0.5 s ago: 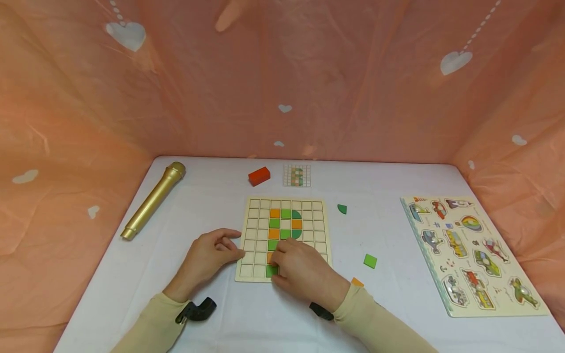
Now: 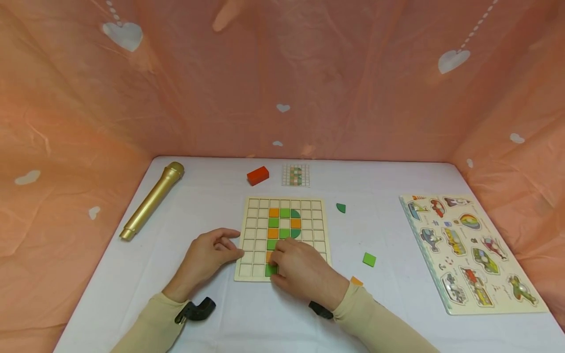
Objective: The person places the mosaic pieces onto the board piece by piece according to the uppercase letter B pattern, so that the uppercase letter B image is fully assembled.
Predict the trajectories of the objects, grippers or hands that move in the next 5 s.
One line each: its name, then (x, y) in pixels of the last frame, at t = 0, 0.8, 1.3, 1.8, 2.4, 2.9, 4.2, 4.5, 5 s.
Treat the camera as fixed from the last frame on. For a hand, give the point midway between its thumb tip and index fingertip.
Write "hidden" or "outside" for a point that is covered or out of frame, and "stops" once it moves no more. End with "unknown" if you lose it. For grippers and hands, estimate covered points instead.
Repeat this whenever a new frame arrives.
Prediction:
orange square tile: (357, 282) (356, 282) (355, 282) (345, 270) (295, 263) (285, 270) stops
right hand: (271, 272) (340, 273) (354, 285) (343, 274) (296, 266) (284, 271) (283, 273) (284, 272) (317, 260)

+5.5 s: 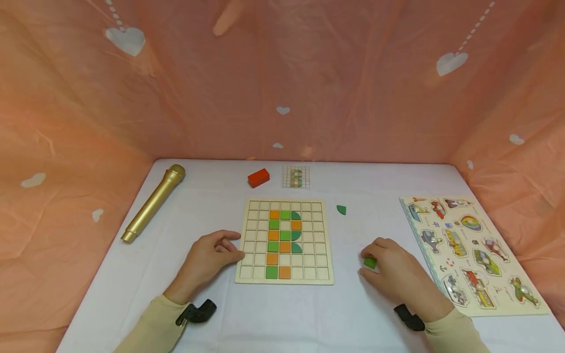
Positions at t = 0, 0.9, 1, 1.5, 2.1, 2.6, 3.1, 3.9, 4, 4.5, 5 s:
light green square tile: (370, 262) (355, 256) (348, 254) (310, 250) (296, 259) stops
right hand: (358, 265) (354, 259) (349, 257) (312, 254) (297, 260) (297, 261) (298, 261) (310, 245) (318, 238) (343, 217) (333, 214)

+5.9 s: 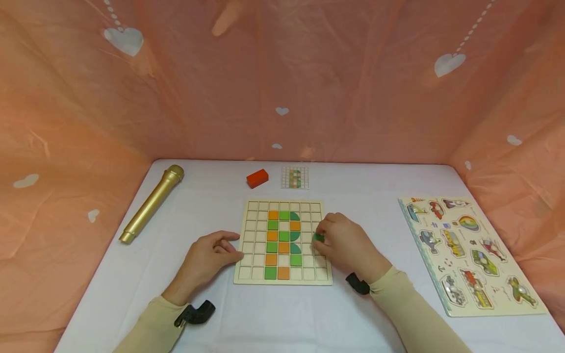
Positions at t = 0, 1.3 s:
dark green quarter-circle tile: (320, 238) (296, 271)
right hand: (313, 242) (292, 275)

